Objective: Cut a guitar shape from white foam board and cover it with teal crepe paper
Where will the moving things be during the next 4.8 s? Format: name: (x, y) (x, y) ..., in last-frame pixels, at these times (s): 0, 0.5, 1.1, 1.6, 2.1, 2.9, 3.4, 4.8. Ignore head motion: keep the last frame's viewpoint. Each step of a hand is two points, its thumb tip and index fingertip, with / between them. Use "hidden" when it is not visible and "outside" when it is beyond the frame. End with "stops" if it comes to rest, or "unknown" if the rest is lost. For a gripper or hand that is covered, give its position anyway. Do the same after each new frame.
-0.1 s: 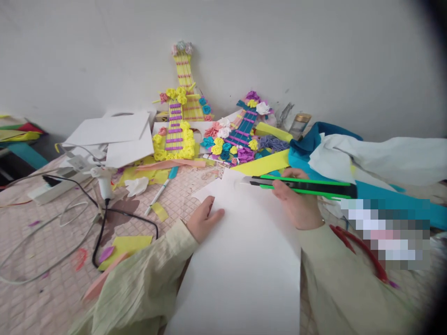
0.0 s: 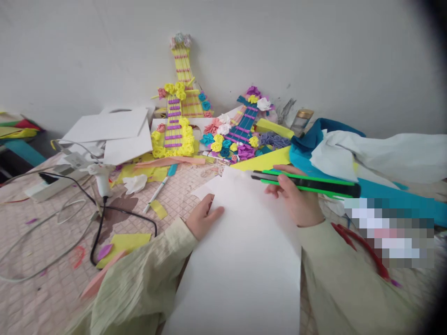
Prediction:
green utility knife: (302, 183) (294, 190) (292, 190) (296, 192) (301, 190) (298, 191) (301, 195) (268, 182)
left hand: (225, 207)/(221, 207) (228, 207)/(223, 206) (228, 207)/(223, 206) (229, 208)/(224, 206) (229, 209)/(224, 206) (230, 208)/(224, 206) (230, 208)/(224, 206) (207, 193)/(200, 189)
right hand: (280, 176)/(276, 171) (262, 187)/(262, 184) (260, 190)/(259, 187) (262, 193)/(262, 189) (270, 186)/(267, 181) (260, 193)/(261, 190) (260, 196)/(261, 192) (246, 175)/(244, 176)

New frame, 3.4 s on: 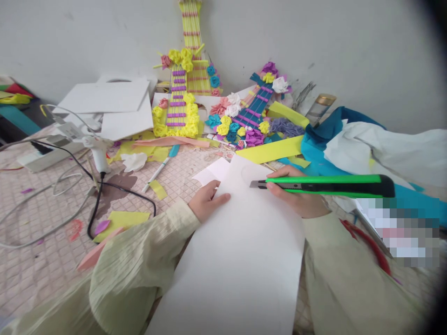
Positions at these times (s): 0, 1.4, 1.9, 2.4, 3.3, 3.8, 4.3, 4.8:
green utility knife: (318, 185) (282, 169) (260, 190) (260, 190) (260, 185) (267, 160) stops
large white foam board: (239, 247) (243, 239) (241, 230) (241, 230) stops
left hand: (235, 194)/(227, 192) (209, 177)/(202, 173) (215, 180)/(207, 173) (215, 180)/(207, 173) (215, 179)/(207, 173) (219, 180)/(210, 173) stops
right hand: (269, 184)/(270, 180) (257, 159)/(254, 161) (240, 182)/(238, 173) (240, 183)/(237, 172) (241, 180)/(238, 169) (251, 161)/(255, 173) (249, 163)/(251, 175) (250, 163)/(252, 177)

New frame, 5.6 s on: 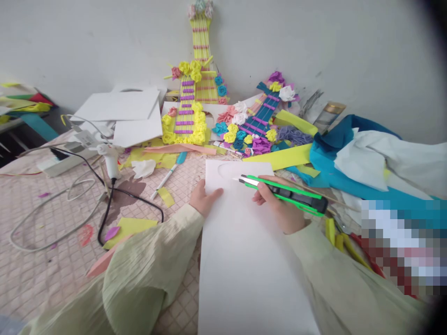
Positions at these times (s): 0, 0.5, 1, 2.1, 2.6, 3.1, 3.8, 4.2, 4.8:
green utility knife: (282, 194) (276, 201) (273, 214) (290, 272) (321, 226) (394, 281) (283, 248) (278, 250) (275, 259)
large white foam board: (246, 242) (246, 243) (246, 243) (247, 246) (256, 231) (232, 170) (224, 187) stops
left hand: (224, 189)/(216, 180) (223, 189)/(215, 181) (221, 188)/(213, 182) (219, 186)/(211, 181) (208, 177)/(199, 171) (187, 183)/(177, 177) (183, 199)/(166, 191) stops
right hand: (260, 184)/(257, 178) (253, 190)/(252, 185) (250, 203)/(252, 200) (256, 248)/(256, 238) (279, 213)/(271, 202) (311, 230)/(312, 212) (246, 220)/(249, 204) (244, 221)/(244, 205) (241, 225)/(240, 212)

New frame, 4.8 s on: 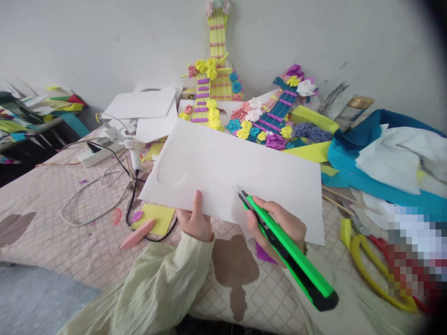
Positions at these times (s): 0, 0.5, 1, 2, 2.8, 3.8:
green utility knife: (285, 246) (288, 251) (291, 255) (297, 232) (298, 243) (333, 248)
right hand: (252, 215)/(253, 202) (252, 217)/(253, 205) (255, 219)/(253, 207) (258, 211)/(254, 198) (258, 221)/(254, 205) (276, 226)/(272, 210)

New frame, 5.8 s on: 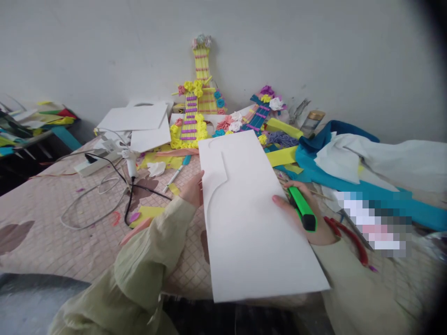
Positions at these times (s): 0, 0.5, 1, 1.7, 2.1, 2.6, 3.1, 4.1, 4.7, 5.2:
green utility knife: (301, 206) (302, 200) (295, 203) (297, 204) (295, 204) (303, 230) (287, 232) (273, 250) (269, 271) (284, 274)
large white foam board: (250, 209) (250, 188) (248, 184) (244, 183) (237, 189) (215, 183) (208, 177) (204, 170) (192, 157) (193, 153)
left hand: (206, 171)/(208, 174) (216, 222)/(210, 207) (214, 210)/(204, 210) (209, 210)/(199, 208) (214, 202)/(211, 195) (200, 194)/(195, 193) (201, 193)/(194, 192) (201, 194)/(194, 195) (203, 204)/(196, 199) (203, 203)/(195, 198)
right hand: (274, 197)/(284, 188) (277, 188)/(290, 180) (276, 190)/(288, 181) (275, 190)/(286, 180) (269, 190)/(278, 180) (273, 207)/(272, 200) (260, 208)/(263, 199) (253, 221)/(258, 210) (252, 234)/(262, 221) (264, 238)/(274, 227)

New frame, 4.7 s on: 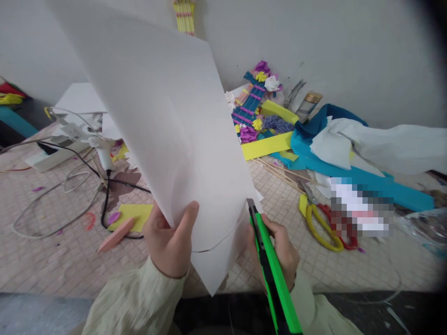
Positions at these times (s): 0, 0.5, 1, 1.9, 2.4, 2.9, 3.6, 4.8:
green utility knife: (271, 270) (289, 274) (312, 204) (289, 193) (286, 185) (272, 191) (256, 197) (285, 194)
large white foam board: (178, 144) (178, 140) (201, 171) (229, 208) (229, 206) (233, 199) (224, 214) (219, 214)
right hand: (251, 230)/(261, 216) (265, 235)/(276, 222) (284, 174)/(285, 158) (258, 180)/(269, 165) (254, 173)/(264, 160) unknown

